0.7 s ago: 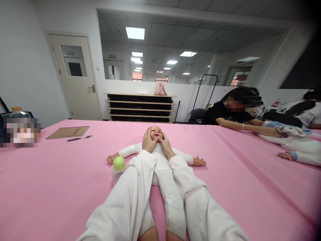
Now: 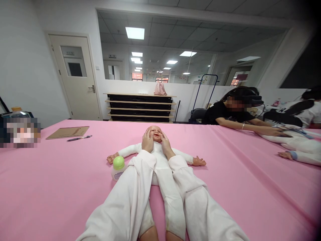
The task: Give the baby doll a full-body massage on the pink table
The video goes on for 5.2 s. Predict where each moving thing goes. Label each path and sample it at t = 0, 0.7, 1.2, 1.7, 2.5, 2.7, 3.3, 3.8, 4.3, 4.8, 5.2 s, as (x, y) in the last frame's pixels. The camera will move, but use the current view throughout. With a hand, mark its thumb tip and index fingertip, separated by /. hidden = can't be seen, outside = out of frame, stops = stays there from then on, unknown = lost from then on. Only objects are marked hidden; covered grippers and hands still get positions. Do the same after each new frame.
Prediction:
left hand: (152, 132)/(151, 129) (156, 137)/(151, 129) (153, 134)/(151, 129) (156, 138)/(151, 129) (155, 137)/(151, 129) (154, 136)/(151, 129) (154, 136)/(151, 128) (154, 135)/(151, 129) (157, 138)/(151, 129) stops

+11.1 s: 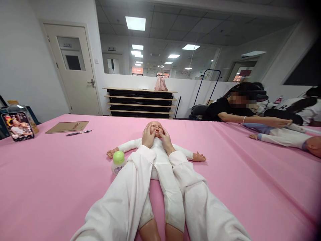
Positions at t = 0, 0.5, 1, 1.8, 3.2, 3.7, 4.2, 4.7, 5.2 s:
small bottle with green cap: (118, 163) (118, 163) (118, 163) (118, 163) (118, 163) (118, 163) (118, 163) (123, 160) (143, 177)
left hand: (154, 130)/(152, 124) (156, 132)/(151, 124) (157, 133)/(151, 124) (150, 129)/(151, 124) (140, 167)/(142, 158) (140, 166)/(141, 158) (137, 169)/(141, 160) (124, 164)/(119, 149) (146, 186)/(159, 184)

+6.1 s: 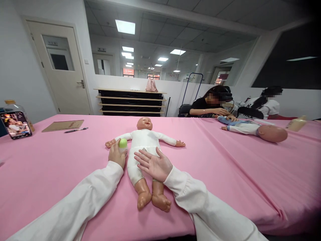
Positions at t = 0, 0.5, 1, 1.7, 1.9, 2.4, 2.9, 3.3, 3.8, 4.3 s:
left hand: (124, 149)/(120, 139) (144, 176)/(152, 163) (146, 176)/(153, 164) (145, 181)/(155, 171) (143, 175)/(154, 166) (145, 138)/(152, 134) (143, 138)/(146, 136) (144, 140)/(147, 140) (143, 140)/(145, 138) (144, 139)/(145, 135)
right hand: (155, 145)/(140, 150) (154, 147)/(139, 154) (155, 146)/(136, 154) (155, 147)/(135, 154) (156, 144)/(139, 149) (145, 140)/(139, 136) (148, 139)/(146, 135) (147, 140)/(143, 138) (147, 139)/(146, 137) (148, 140)/(147, 134)

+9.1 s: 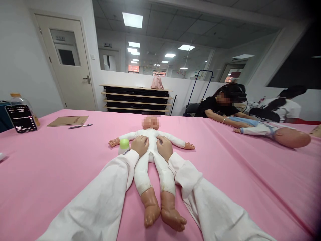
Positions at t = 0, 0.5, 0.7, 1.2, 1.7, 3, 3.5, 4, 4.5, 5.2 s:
left hand: (148, 140)/(149, 139) (150, 141)/(155, 139) (150, 140)/(154, 137) (150, 141)/(152, 141) (164, 148)/(164, 150) (161, 149)/(165, 151) (141, 146)/(149, 141) (160, 149)/(161, 153) (151, 142)/(157, 142) (164, 154)/(169, 153)

